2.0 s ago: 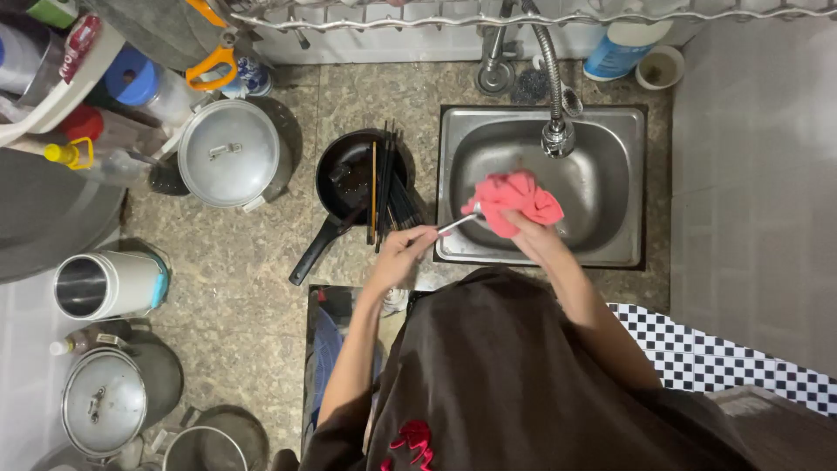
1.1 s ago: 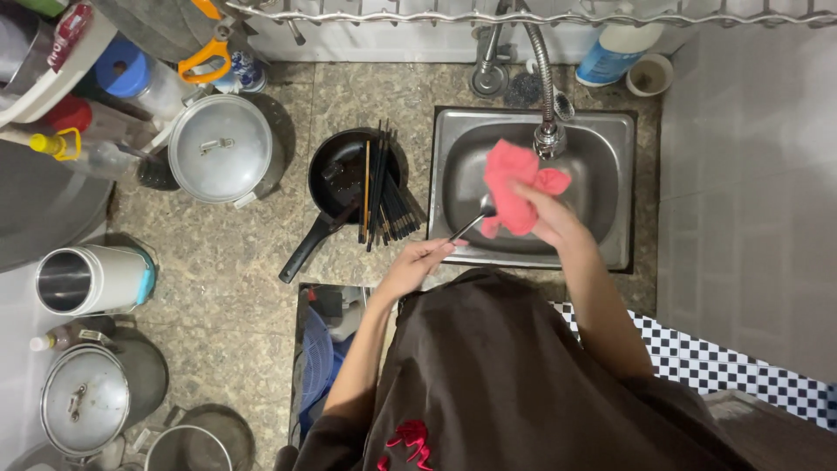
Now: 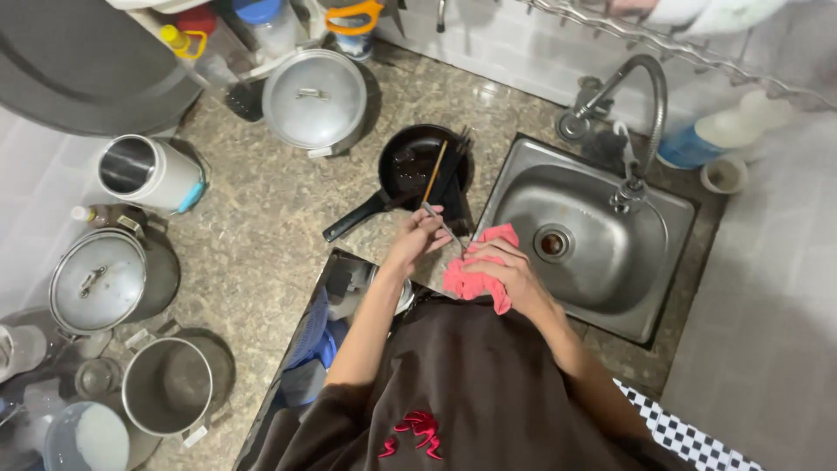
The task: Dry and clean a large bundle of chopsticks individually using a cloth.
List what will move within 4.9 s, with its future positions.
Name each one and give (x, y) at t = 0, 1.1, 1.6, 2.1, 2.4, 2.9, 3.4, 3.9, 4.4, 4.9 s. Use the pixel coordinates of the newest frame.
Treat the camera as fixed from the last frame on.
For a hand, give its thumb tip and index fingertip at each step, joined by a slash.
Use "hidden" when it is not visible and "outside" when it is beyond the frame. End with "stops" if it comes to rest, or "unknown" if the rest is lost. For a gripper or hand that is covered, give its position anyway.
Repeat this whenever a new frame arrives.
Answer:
pink cloth: (480, 268) (492, 179) (480, 207) (474, 212) (472, 216) (494, 213) (525, 251) (525, 242) (539, 237) (598, 253)
metal spoon: (445, 228) (389, 153) outside hidden hidden hidden hidden hidden hidden hidden
black chopstick: hidden hidden hidden hidden hidden hidden hidden (423, 162) (515, 240) (564, 270)
left hand: (437, 218)/(440, 209) (383, 168)/(396, 140) outside outside outside (422, 180)/(423, 175) (429, 187)/(413, 180) (421, 175)/(417, 176) (514, 242)/(513, 245) (545, 284)/(542, 288)
right hand: (482, 280)/(469, 267) (489, 176)/(492, 163) (474, 202)/(480, 189) (466, 210)/(475, 196) (464, 212)/(474, 196) (487, 211)/(518, 192) (521, 248)/(540, 237) (520, 240)/(541, 225) (547, 238)/(546, 227) (594, 242)/(609, 237)

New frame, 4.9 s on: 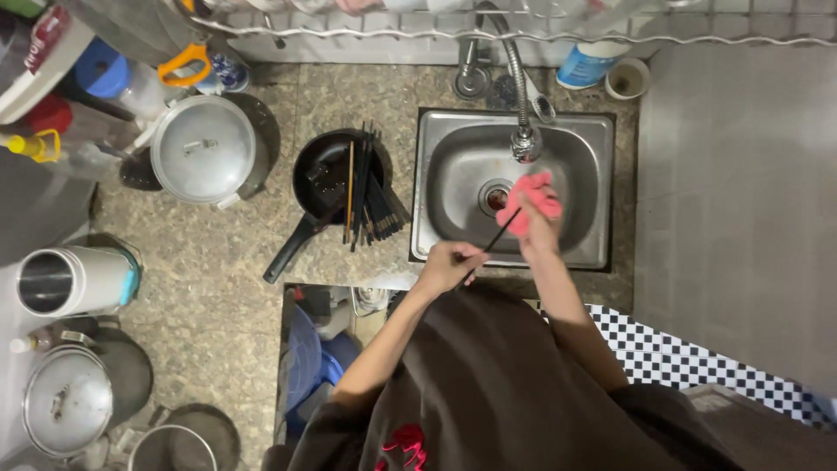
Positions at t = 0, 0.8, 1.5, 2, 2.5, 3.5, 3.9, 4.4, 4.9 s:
pink cloth: (530, 204) (517, 213) (571, 193) (541, 247) (533, 221) (509, 229) (485, 221) (490, 239) (532, 237)
black chopstick: (497, 237) (507, 203) (527, 225) (480, 242) (532, 196) (497, 246) (482, 226) (448, 192) (468, 208)
left hand: (483, 257)/(483, 261) (491, 231)/(494, 220) (509, 244)/(514, 234) (450, 238)/(454, 240) (503, 222)/(507, 219) (507, 207)/(501, 199) (482, 187)/(474, 185) (418, 136)/(413, 131) (420, 175)/(412, 172)
right hand: (522, 196)/(535, 185) (525, 217)/(519, 199) (579, 175)/(571, 162) (535, 254)/(518, 234) (543, 204)/(538, 197) (497, 231)/(499, 215) (473, 220)/(479, 209) (475, 235)/(469, 226) (515, 237)/(514, 215)

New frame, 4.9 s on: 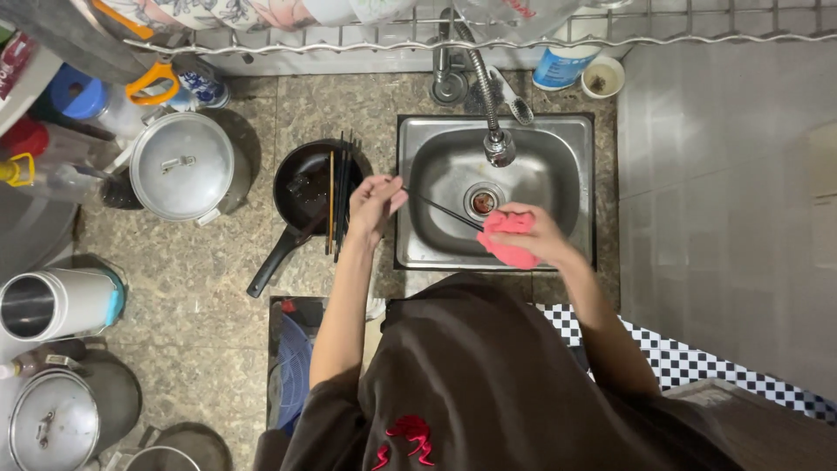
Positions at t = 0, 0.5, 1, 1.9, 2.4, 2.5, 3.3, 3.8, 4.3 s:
pink cloth: (510, 238) (579, 189) (493, 207) (537, 176) (529, 189) (458, 220) (481, 189) (493, 185) (397, 203)
black chopstick: (447, 212) (384, 174) (492, 158) (474, 220) (418, 240) (417, 227) (441, 234) (423, 217) (364, 229)
left hand: (397, 180)/(390, 178) (339, 181)/(340, 190) (461, 224)/(461, 207) (440, 259)/(448, 247) (375, 255)/(377, 237) (390, 241)/(385, 227) (422, 261)/(428, 247) (408, 247)/(414, 234) (360, 254)/(361, 247)
right hand: (492, 239)/(492, 217) (609, 186)/(583, 162) (491, 215)/(504, 159) (544, 162)/(536, 141) (521, 205)/(522, 177) (443, 250)/(445, 207) (483, 182)/(477, 162) (496, 185)/(488, 150) (390, 211)/(396, 181)

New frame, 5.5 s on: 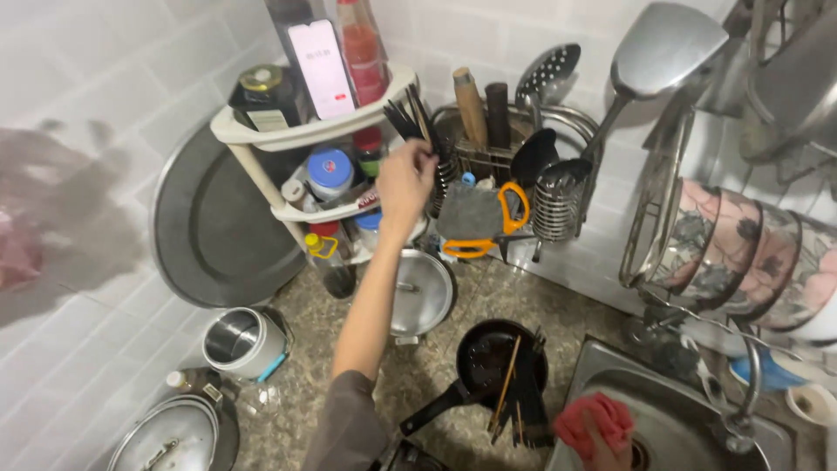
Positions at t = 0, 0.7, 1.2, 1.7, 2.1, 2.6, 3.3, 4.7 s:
pink cloth: hidden (582, 445) outside outside outside (586, 469) outside outside
light wooden chopstick: (506, 381) (506, 381) (506, 381) (506, 381) (506, 381) (506, 381) (501, 360) outside
left hand: (433, 158)/(424, 148) (412, 197)/(401, 189) (519, 430)/(515, 413) (509, 413)/(497, 393) (496, 396)/(487, 382) (496, 399)/(491, 383) (492, 379)/(488, 377) outside

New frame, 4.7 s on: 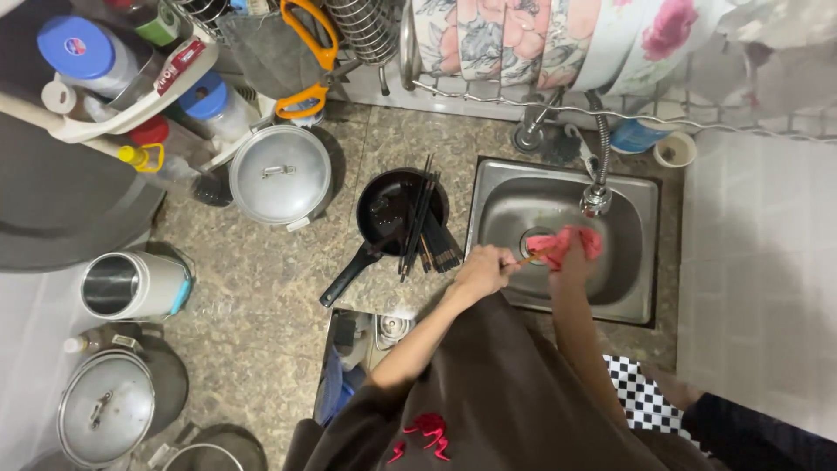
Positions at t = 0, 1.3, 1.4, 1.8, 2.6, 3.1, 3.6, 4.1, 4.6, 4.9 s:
pink cloth: (565, 246) (552, 271) (544, 272) (550, 242) (509, 228) (463, 250) (445, 275) (415, 301) (455, 231) (435, 244)
light wooden chopstick: (530, 259) (547, 251) (543, 247) (535, 249) (488, 263) (449, 257) (396, 293) (367, 296) (412, 257) (410, 246)
left hand: (513, 267)/(511, 263) (525, 277)/(518, 265) (526, 291)/(526, 285) (519, 294)/(519, 284) (474, 304)/(470, 290) (441, 297)/(457, 299) (357, 334)/(370, 322) (317, 317)/(333, 310) (393, 303)/(412, 301) (387, 286)/(409, 287)
right hand: (579, 230)/(581, 230) (540, 275)/(554, 248) (532, 273)/(547, 249) (538, 239)/(543, 225) (497, 233)/(502, 214) (457, 247)/(450, 235) (447, 284)/(426, 257) (409, 306)/(392, 271) (461, 219)/(451, 203) (439, 251)/(444, 219)

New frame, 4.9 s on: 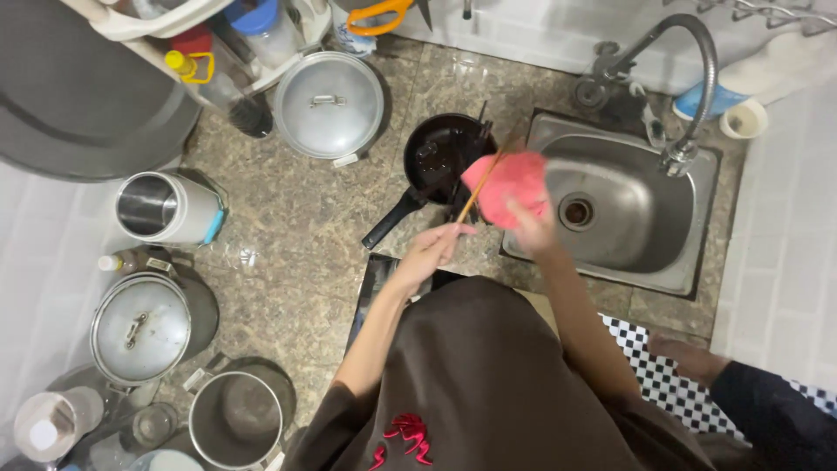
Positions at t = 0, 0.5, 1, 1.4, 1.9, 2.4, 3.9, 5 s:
pink cloth: (507, 187) (491, 165) (507, 148) (471, 200) (450, 233) (527, 225) (468, 232) (453, 242)
light wooden chopstick: (480, 187) (474, 198) (475, 209) (459, 191) (429, 204) (381, 156) (385, 214) (379, 213)
left hand: (452, 227)/(472, 230) (456, 241)/(477, 254) (451, 245)/(443, 271) (458, 242)/(459, 267) (427, 203)/(432, 200) (336, 156)/(340, 158) (362, 212)/(366, 205) (351, 207)/(356, 202)
right hand: (511, 194)/(520, 161) (506, 162)/(491, 133) (501, 159)/(497, 137) (471, 203)/(470, 169) (446, 253)/(449, 202) (517, 241)/(514, 200) (465, 229)/(455, 215) (446, 234)/(444, 226)

